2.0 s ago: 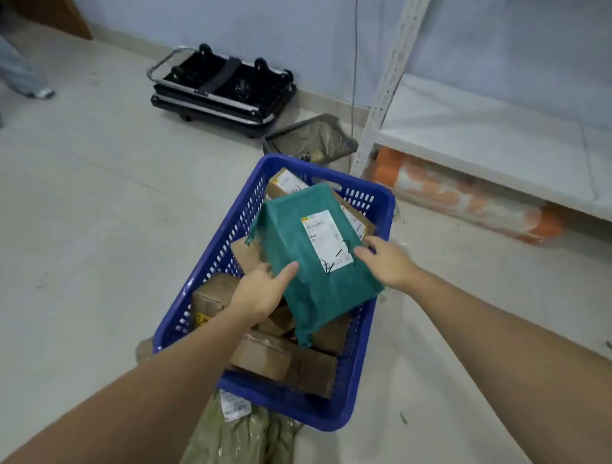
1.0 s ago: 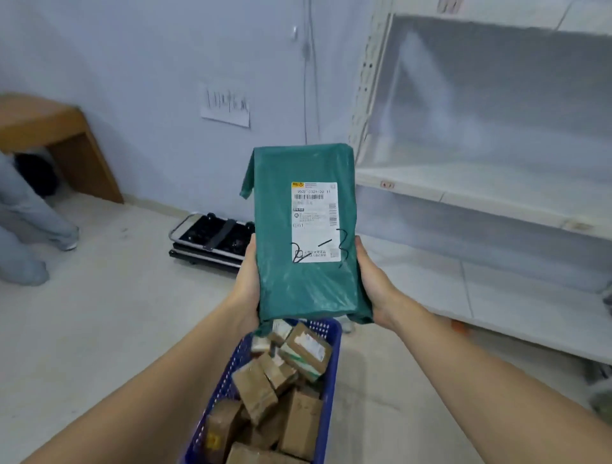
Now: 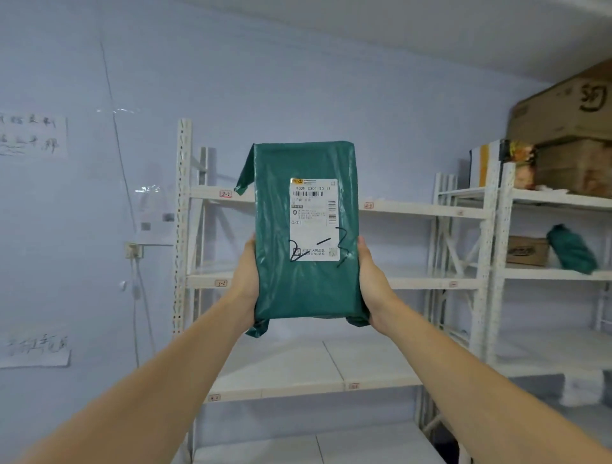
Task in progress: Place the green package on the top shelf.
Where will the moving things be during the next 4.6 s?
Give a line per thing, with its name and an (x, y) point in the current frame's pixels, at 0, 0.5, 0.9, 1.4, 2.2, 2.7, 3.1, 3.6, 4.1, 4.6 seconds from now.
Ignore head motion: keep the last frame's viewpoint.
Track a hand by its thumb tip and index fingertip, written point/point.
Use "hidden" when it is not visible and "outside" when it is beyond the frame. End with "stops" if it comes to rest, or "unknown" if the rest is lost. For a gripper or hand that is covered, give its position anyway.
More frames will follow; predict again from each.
green plastic-wrapped package: (306, 231) (391, 228) (414, 236) (441, 233) (413, 157) (357, 160) (343, 164) (337, 167) (344, 164) (344, 164)
left hand: (260, 237)/(291, 255) (350, 232)/(369, 247) (376, 228)/(399, 246) (418, 226)/(426, 240) (409, 187)/(401, 178) (355, 181)/(342, 170) (341, 184)/(325, 173) (335, 185)/(320, 179) (323, 191)/(316, 185) (330, 275)/(305, 258)
right hand: (360, 236)/(329, 268) (447, 233)/(410, 258) (455, 241)/(426, 257) (448, 267)/(453, 249) (418, 186)/(425, 181) (365, 183)/(366, 180) (347, 188)/(349, 183) (342, 189)/(345, 186) (357, 189)/(355, 180) (342, 273)/(323, 256)

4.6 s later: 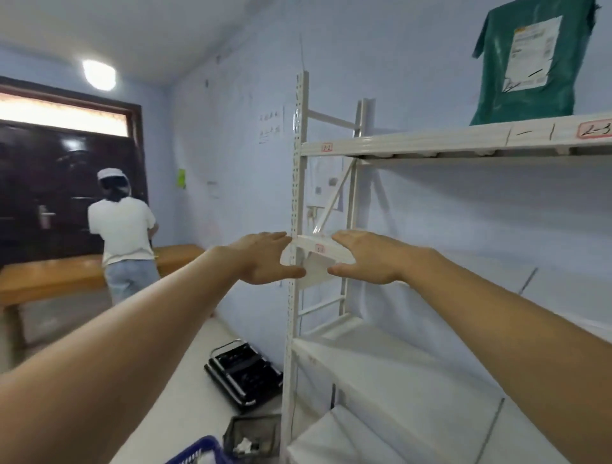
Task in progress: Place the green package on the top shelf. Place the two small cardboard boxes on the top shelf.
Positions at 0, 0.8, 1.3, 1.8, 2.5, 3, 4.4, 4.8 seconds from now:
small cardboard box marked 2-3: hidden outside outside outside outside outside (172, 445) (180, 397)
left hand: (303, 268)/(289, 234) outside/(14, 349) outside/(19, 401) (44, 418)/(59, 393) outside outside (112, 440)/(108, 450) (127, 409)/(125, 417)
right hand: (323, 270)/(326, 237) (47, 397)/(89, 337) (46, 436)/(82, 388) (74, 421)/(107, 393) outside outside (173, 462)/outside (176, 414)/(185, 413)

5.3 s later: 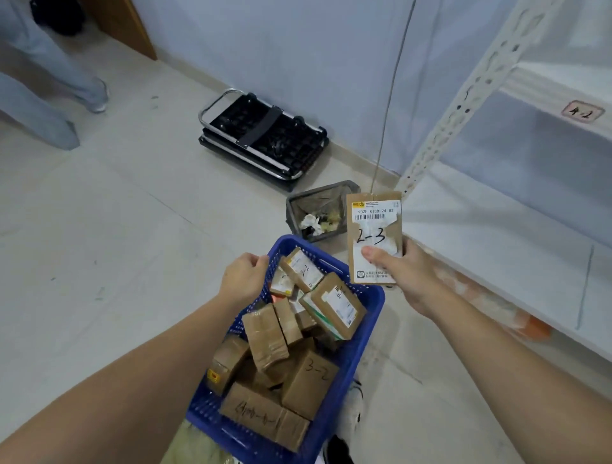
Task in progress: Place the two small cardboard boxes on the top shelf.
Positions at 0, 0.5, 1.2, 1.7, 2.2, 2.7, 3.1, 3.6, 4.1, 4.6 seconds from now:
small cardboard box marked 2-3: (375, 238) (346, 252) (427, 172) hidden hidden hidden hidden hidden hidden hidden
small cardboard box marked 2-2: (302, 270) (298, 268) (321, 179) hidden hidden hidden hidden hidden hidden hidden
left hand: (264, 255)/(262, 265) (296, 266)/(287, 272) (323, 142)/(318, 167) unknown
right hand: (362, 254)/(372, 238) (342, 262)/(347, 254) (413, 187)/(424, 182) unknown

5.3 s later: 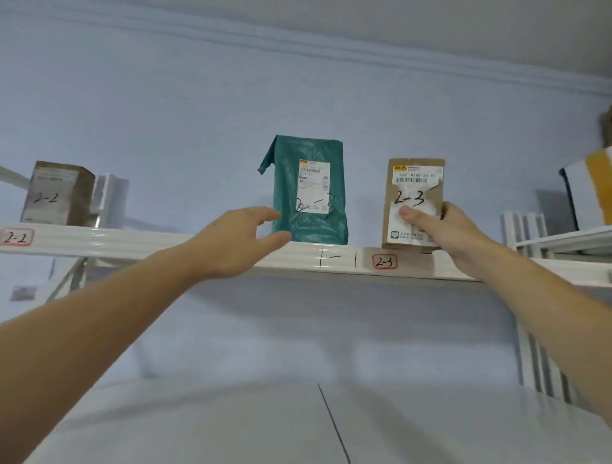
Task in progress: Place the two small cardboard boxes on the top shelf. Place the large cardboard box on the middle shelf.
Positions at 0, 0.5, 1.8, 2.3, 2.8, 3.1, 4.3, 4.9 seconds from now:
small cardboard box marked 2-3: (414, 203) (391, 214) hidden hidden hidden hidden hidden hidden
left hand: (285, 232)/(276, 212) (352, 256)/(339, 232) unknown
right hand: (396, 210)/(405, 211) (372, 223)/(388, 232) unknown

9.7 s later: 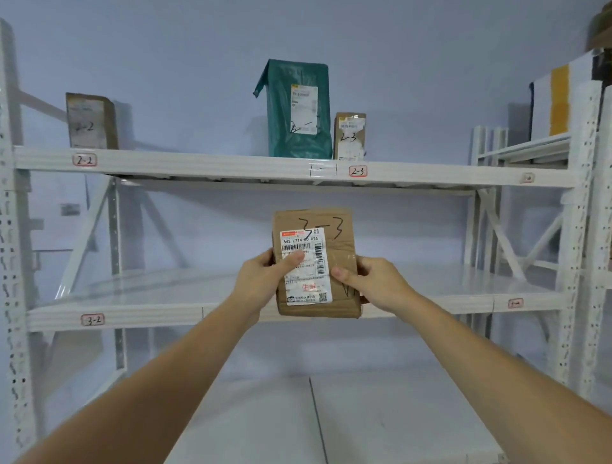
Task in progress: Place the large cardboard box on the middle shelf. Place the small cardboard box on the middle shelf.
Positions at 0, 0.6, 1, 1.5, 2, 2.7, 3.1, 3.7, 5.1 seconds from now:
large cardboard box marked 3-3: (317, 263) (295, 262) (284, 257) (296, 252) (296, 252) hidden hidden hidden hidden
left hand: (303, 257)/(298, 255) (285, 263)/(282, 259) (277, 261)/(273, 255) (267, 262)/(240, 251) (191, 395)/(160, 357) unknown
right hand: (331, 269)/(331, 264) (305, 277)/(313, 259) (294, 271)/(304, 256) (307, 252)/(318, 247) (226, 384)/(214, 341) unknown

